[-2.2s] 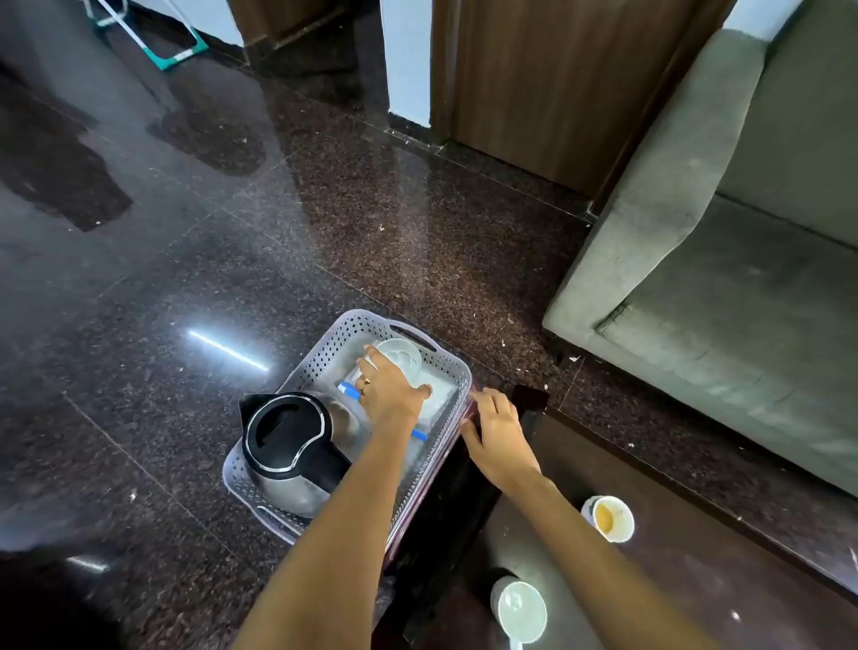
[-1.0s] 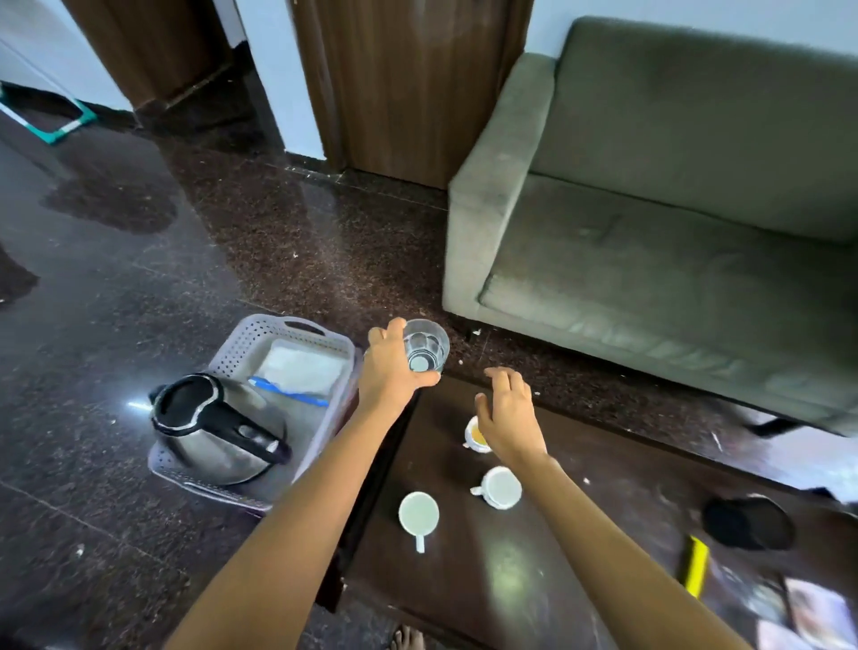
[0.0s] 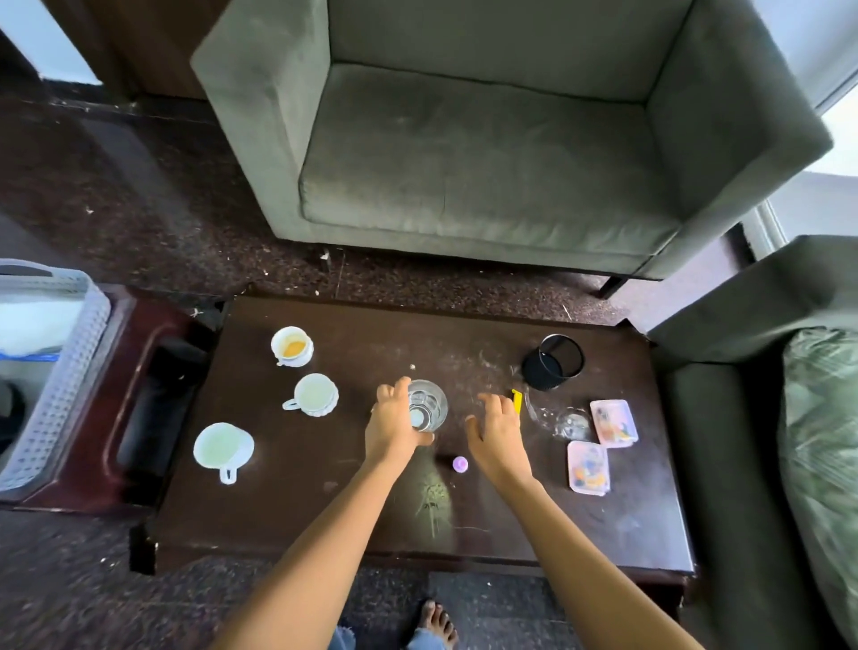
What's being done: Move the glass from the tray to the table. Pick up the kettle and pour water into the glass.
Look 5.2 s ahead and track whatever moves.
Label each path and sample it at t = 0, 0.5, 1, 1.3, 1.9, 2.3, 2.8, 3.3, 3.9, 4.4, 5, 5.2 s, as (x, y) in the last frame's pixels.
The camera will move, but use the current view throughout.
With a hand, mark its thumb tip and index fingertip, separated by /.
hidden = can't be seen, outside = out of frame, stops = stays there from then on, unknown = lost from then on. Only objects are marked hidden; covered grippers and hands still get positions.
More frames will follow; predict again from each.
clear drinking glass: (424, 406) (418, 426) (413, 432) (402, 433) stops
steel kettle with black handle: (8, 413) (8, 413) (8, 413) (8, 413) (8, 413) (8, 413) outside (37, 335) (318, 364) (457, 472) (472, 496) (475, 501)
left hand: (435, 439)/(411, 382) (423, 461)/(407, 406) (429, 465)/(395, 398) (338, 383)/(312, 356) outside outside outside outside (237, 448)/(208, 403) (461, 583)/(423, 464) (474, 551)/(437, 484) (468, 540)/(437, 487)
right hand: (473, 419)/(477, 401) (465, 418)/(471, 402) (442, 411)/(447, 392) (364, 386)/(374, 364) outside outside outside outside (267, 370)/(326, 421) (493, 479)/(550, 534) (481, 446)/(514, 507) (471, 432)/(502, 488)

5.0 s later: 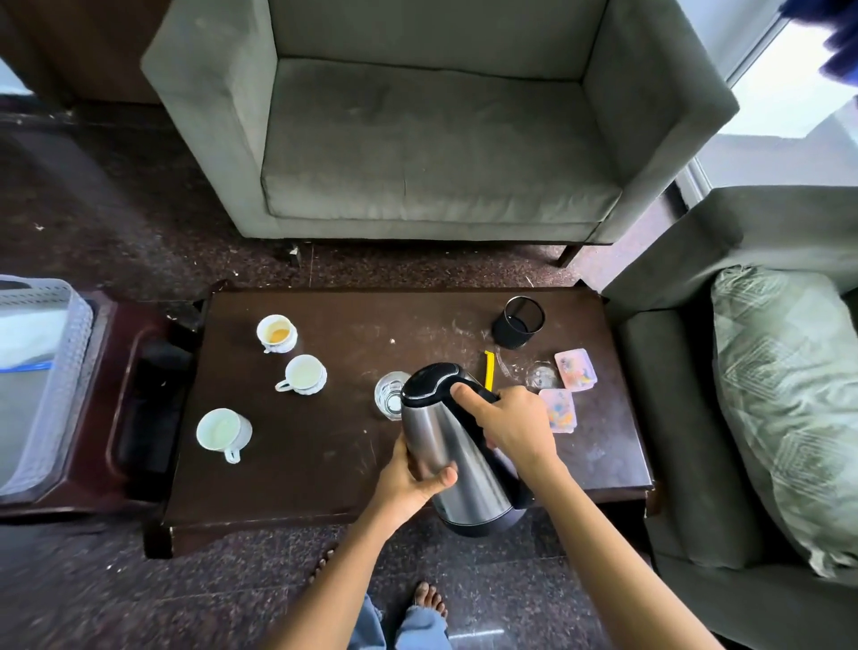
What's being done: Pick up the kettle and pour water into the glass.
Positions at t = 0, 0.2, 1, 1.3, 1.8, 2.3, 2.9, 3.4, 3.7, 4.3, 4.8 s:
steel kettle with black handle: (459, 448) (461, 451) (462, 449) (465, 445) (475, 440) (480, 438) stops
left hand: (462, 474)/(426, 431) (456, 466)/(426, 435) (445, 454)/(428, 437) (443, 450)/(430, 437) (453, 442)/(436, 434) (461, 441)/(446, 436) (463, 442)/(450, 439) (461, 443)/(445, 442) (462, 444)/(444, 443) stops
right hand: (458, 382)/(490, 431) (449, 373)/(479, 419) (430, 359)/(457, 406) (422, 353)/(452, 399) (429, 344)/(462, 387) (431, 342)/(467, 383) (431, 344)/(470, 380) (423, 346)/(466, 386) stops

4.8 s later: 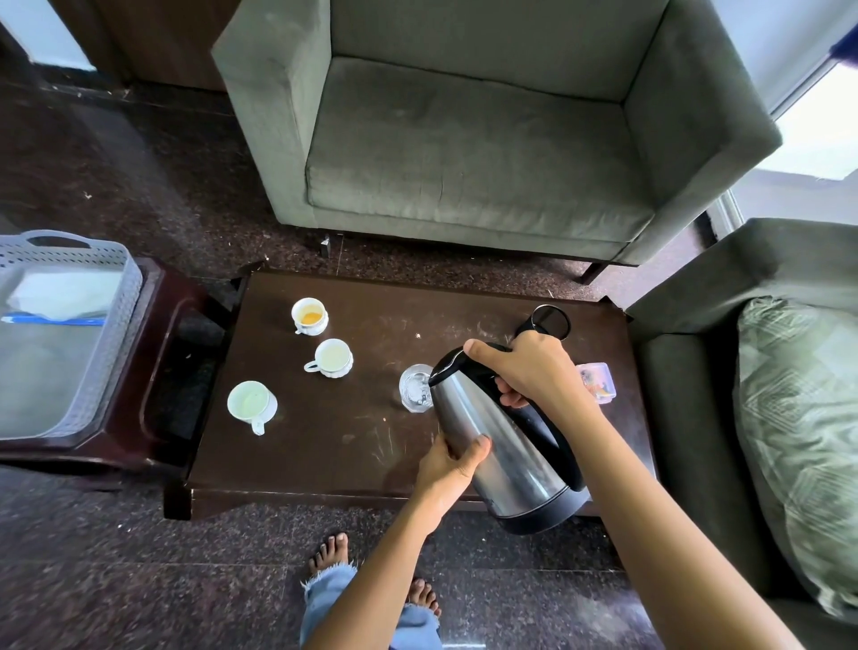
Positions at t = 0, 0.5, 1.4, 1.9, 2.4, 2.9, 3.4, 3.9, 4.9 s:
steel kettle with black handle: (504, 441) (504, 441) (502, 446) (497, 445) (458, 435) (292, 370) (43, 319) outside outside
left hand: (492, 439)/(471, 435) (496, 438)/(471, 432) (489, 445)/(473, 441) (490, 452)/(460, 433) (453, 478)/(418, 410) (237, 420)/(190, 357) outside outside (4, 402)/outside
right hand: (467, 338)/(502, 380) (466, 340)/(503, 383) (464, 345)/(501, 388) (474, 356)/(505, 401) (479, 402)/(497, 450) (267, 359)/(294, 398) outside outside outside

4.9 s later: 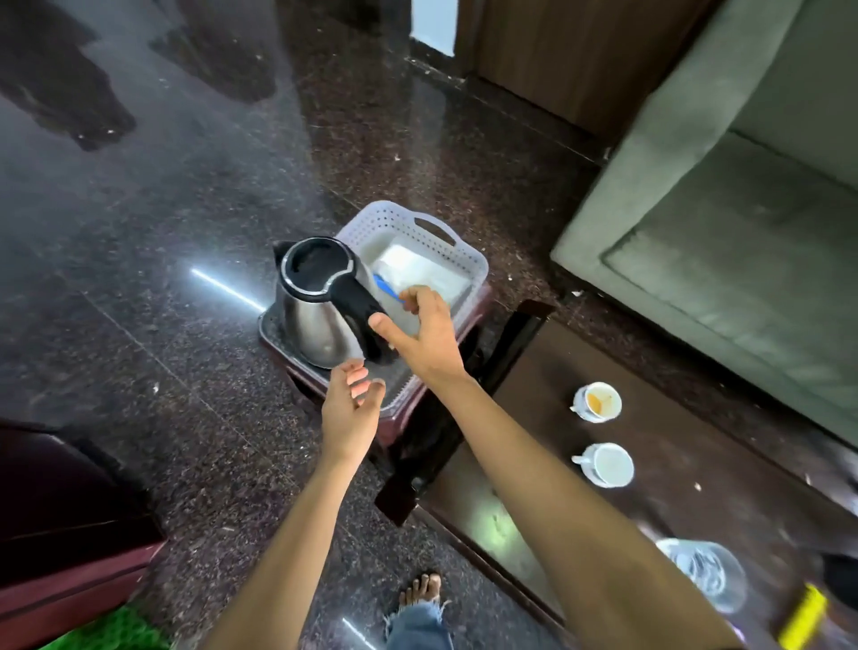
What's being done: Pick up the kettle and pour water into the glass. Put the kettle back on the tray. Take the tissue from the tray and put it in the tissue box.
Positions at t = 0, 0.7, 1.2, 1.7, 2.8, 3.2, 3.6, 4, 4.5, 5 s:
clear drinking glass: (702, 574) (702, 574) (702, 567) (718, 523) (739, 472) (743, 477) stops
clear zip bag with blue seal: (420, 275) (420, 275) (420, 275) (420, 275) (420, 275) (420, 275) (420, 275) (420, 275) (413, 273) (414, 249)
stack of white tissues: (422, 271) (422, 271) (422, 271) (422, 271) (422, 271) (422, 271) (422, 271) (422, 271) (422, 271) (417, 241)
left hand: (380, 382)/(366, 362) (659, 497)/(649, 468) (703, 541)/(689, 510) (722, 502)/(710, 476) (738, 483)/(726, 460) (703, 426)/(689, 402) (552, 329)/(543, 308) (437, 293)/(431, 279) (417, 311)/(414, 300) (421, 292)/(411, 288)
right hand: (371, 317)/(396, 304) (691, 498)/(738, 481) (681, 582)/(727, 533) (710, 546)/(740, 500) (730, 479)/(785, 456) (717, 405)/(745, 373) (578, 314)/(592, 283) (464, 286)/(471, 253) (433, 313)/(435, 287) (455, 274)/(446, 277)

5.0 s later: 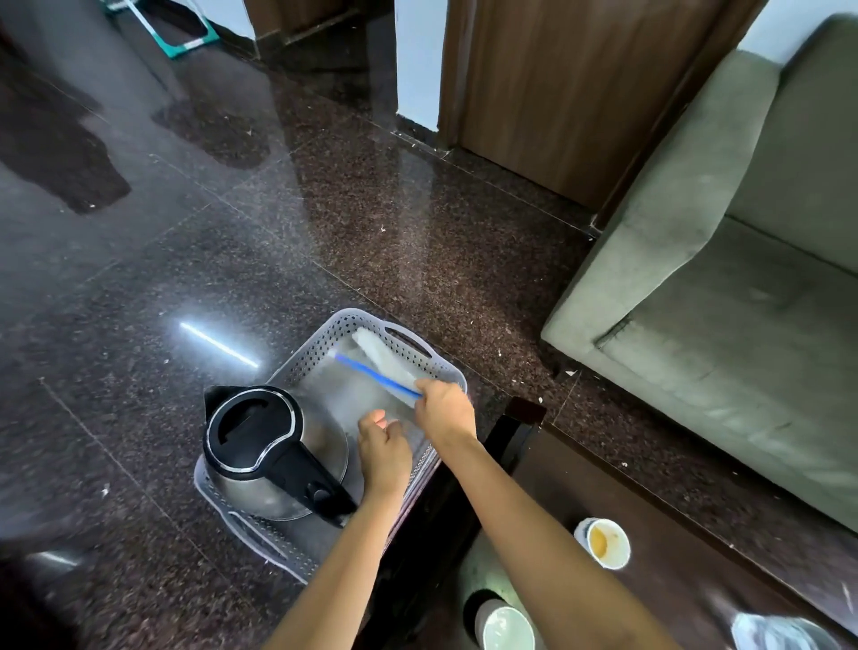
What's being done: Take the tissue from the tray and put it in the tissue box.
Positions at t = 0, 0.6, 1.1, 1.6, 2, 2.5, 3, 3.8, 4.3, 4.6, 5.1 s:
clear zip bag with blue seal: (383, 369) (499, 435) outside outside outside outside outside outside outside outside outside
stack of white tissues: (386, 359) (501, 419) (706, 626) outside outside outside outside outside outside outside outside
left hand: (389, 424)/(379, 416) (504, 438)/(493, 439) outside outside outside outside outside outside outside outside outside
right hand: (430, 399)/(419, 402) (548, 491)/(532, 472) outside outside outside outside outside outside outside outside outside

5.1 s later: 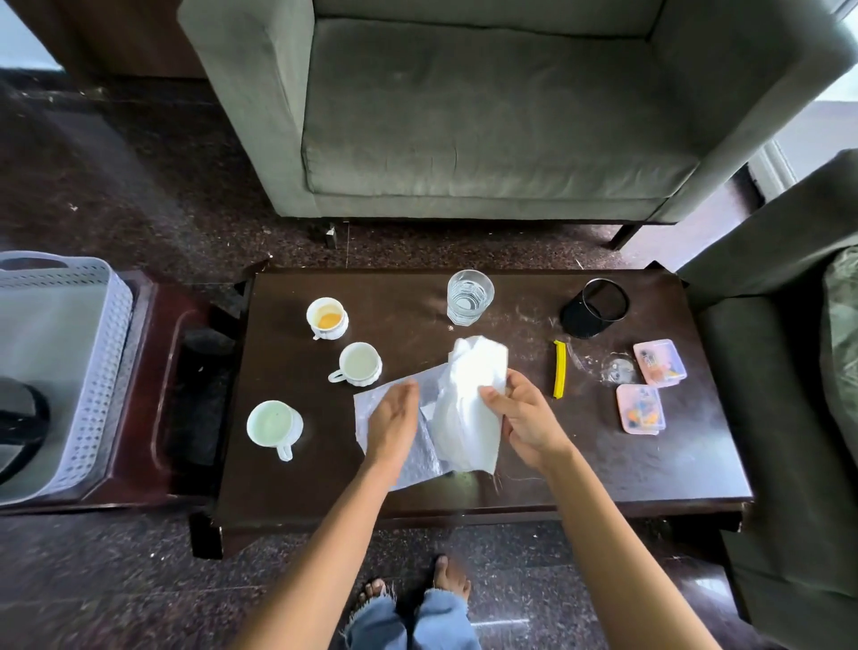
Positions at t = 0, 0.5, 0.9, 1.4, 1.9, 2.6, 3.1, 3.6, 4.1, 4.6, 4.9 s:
stack of white tissues: (469, 405) (435, 374) (434, 376) (430, 370) (432, 368) (417, 359) (417, 358) (413, 362) (407, 361) (408, 367) (406, 370)
left hand: (415, 382)/(416, 387) (428, 376)/(448, 371) (416, 366)/(443, 365) (410, 357)/(430, 353) (385, 354)/(398, 352) (400, 365)/(418, 365) (391, 353)/(412, 355) (362, 353)/(378, 346) (392, 356)/(408, 373) (380, 358)/(399, 357) (374, 354)/(392, 351)
right hand: (480, 387)/(481, 376) (420, 395)/(452, 355) (450, 386)/(434, 358) (426, 372)/(441, 344) (464, 369)/(457, 352) (406, 366)/(422, 349) (432, 353)/(429, 357) (482, 333)/(454, 352) (405, 374)/(408, 362) (419, 367)/(416, 370) (422, 367)/(418, 372)

